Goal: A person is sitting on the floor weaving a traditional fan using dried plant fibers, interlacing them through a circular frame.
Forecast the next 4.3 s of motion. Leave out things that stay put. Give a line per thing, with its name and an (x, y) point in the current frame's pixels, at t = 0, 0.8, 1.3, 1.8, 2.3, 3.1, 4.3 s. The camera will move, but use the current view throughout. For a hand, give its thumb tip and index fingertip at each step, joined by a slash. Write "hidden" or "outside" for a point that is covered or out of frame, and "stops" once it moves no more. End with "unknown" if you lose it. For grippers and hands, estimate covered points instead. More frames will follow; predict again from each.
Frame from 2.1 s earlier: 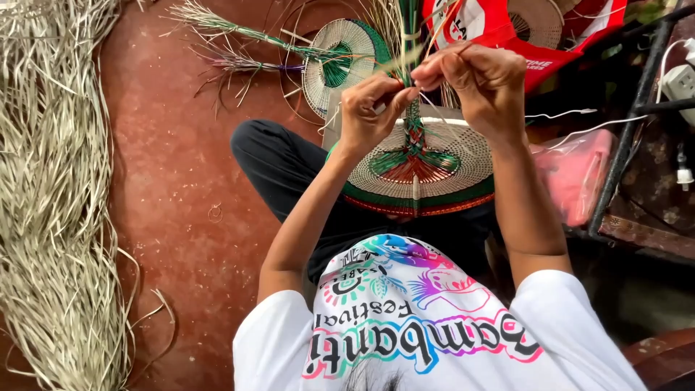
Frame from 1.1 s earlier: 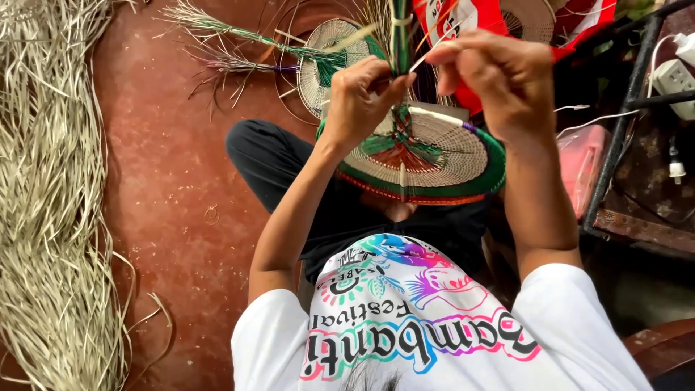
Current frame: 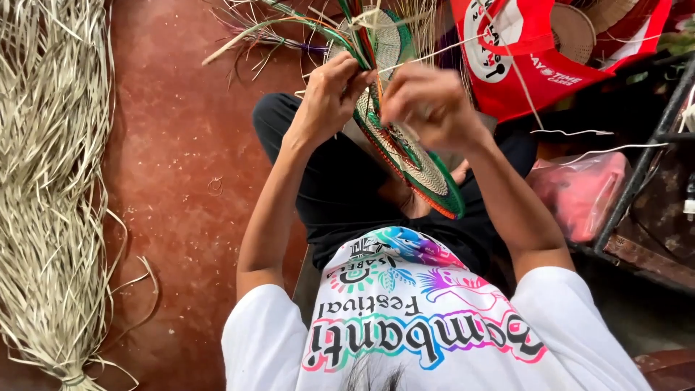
left hand: (371, 76)/(363, 79) (424, 71)/(407, 81) (408, 91)/(410, 73) (436, 73)/(431, 75) (454, 76)/(456, 63) (443, 83)/(446, 68) (457, 85)/(451, 77)
right hand: (394, 120)/(391, 124) (479, 56)/(465, 40) (408, 99)/(409, 82) (432, 85)/(433, 93) (449, 80)/(449, 83) (447, 61)/(444, 62) (533, 63)/(509, 32)

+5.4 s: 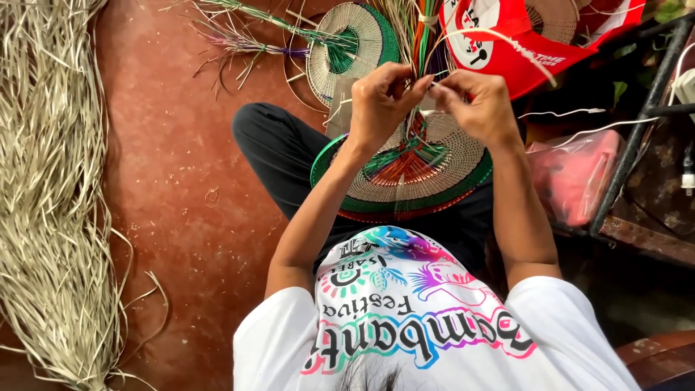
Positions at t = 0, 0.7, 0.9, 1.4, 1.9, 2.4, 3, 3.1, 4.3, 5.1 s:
left hand: (426, 82)/(416, 77) (410, 61)/(413, 53) (380, 67)/(380, 73) (347, 101)/(336, 117) (334, 99)/(325, 112) (360, 114)/(347, 110) (352, 103)/(356, 96) (348, 101)/(350, 92) (333, 106)/(325, 106) (325, 126)/(316, 121)
right hand: (438, 93)/(431, 88) (488, 71)/(478, 55) (436, 110)/(431, 98) (359, 92)/(347, 42) (350, 176)/(362, 177) (358, 99)/(360, 105) (349, 84)/(349, 76) (352, 92)/(351, 88) (341, 97)/(317, 92) (322, 137)/(322, 114)

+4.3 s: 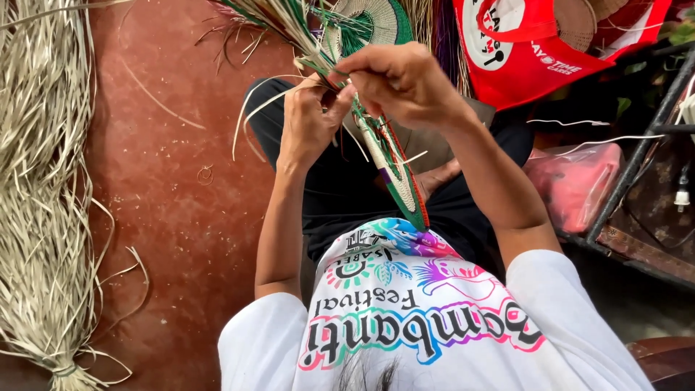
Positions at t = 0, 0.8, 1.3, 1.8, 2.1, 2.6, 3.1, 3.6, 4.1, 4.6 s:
left hand: (350, 91)/(341, 90) (340, 111)/(331, 105) (389, 83)/(384, 79) (397, 83)/(387, 92) (393, 73)/(383, 86) (419, 92)/(409, 87) (419, 60)/(406, 68) (402, 77)/(393, 78) (391, 85)/(382, 81) (385, 94)/(376, 97)
right hand: (362, 81)/(338, 73) (335, 122)/(337, 99) (388, 93)/(392, 93) (399, 58)/(406, 13) (378, 151)/(376, 136) (428, 85)/(423, 87) (447, 50)/(457, 8) (403, 55)/(409, 52) (386, 108)/(399, 82) (459, 60)/(432, 61)

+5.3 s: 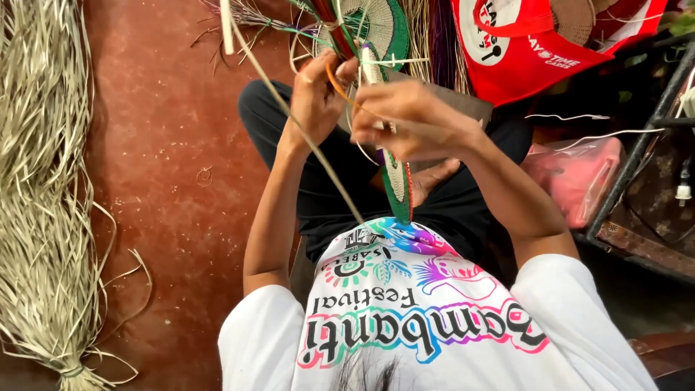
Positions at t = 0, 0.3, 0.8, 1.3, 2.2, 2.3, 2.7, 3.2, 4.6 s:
left hand: (354, 82)/(353, 73) (360, 70)/(350, 65) (360, 61)/(364, 55) (406, 37)/(400, 35) (409, 33)/(413, 26) (408, 34)/(404, 29) (412, 54)/(394, 51) (401, 43)/(390, 45) (371, 65)/(363, 63)
right hand: (360, 141)/(369, 137) (364, 85)/(369, 61) (387, 41)/(379, 24) (396, 54)/(411, 46) (407, 71)/(402, 69) (391, 95)/(398, 77) (419, 58)/(412, 57) (419, 47)/(419, 54) (389, 119)/(380, 101)

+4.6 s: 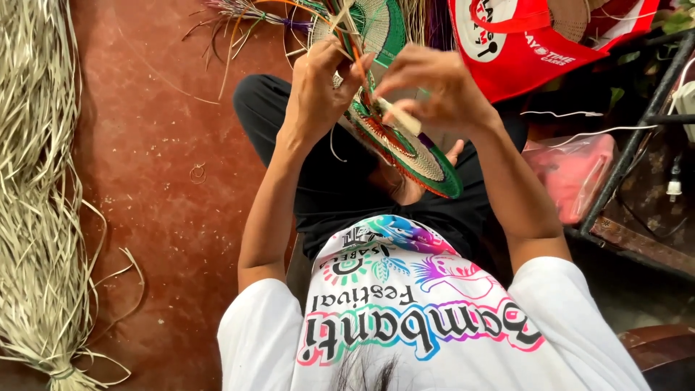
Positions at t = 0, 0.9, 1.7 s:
left hand: (369, 60)/(361, 58) (342, 65)/(340, 65) (346, 65)/(328, 70)
right hand: (387, 115)/(378, 97) (365, 65)/(357, 61) (353, 69)/(357, 64)

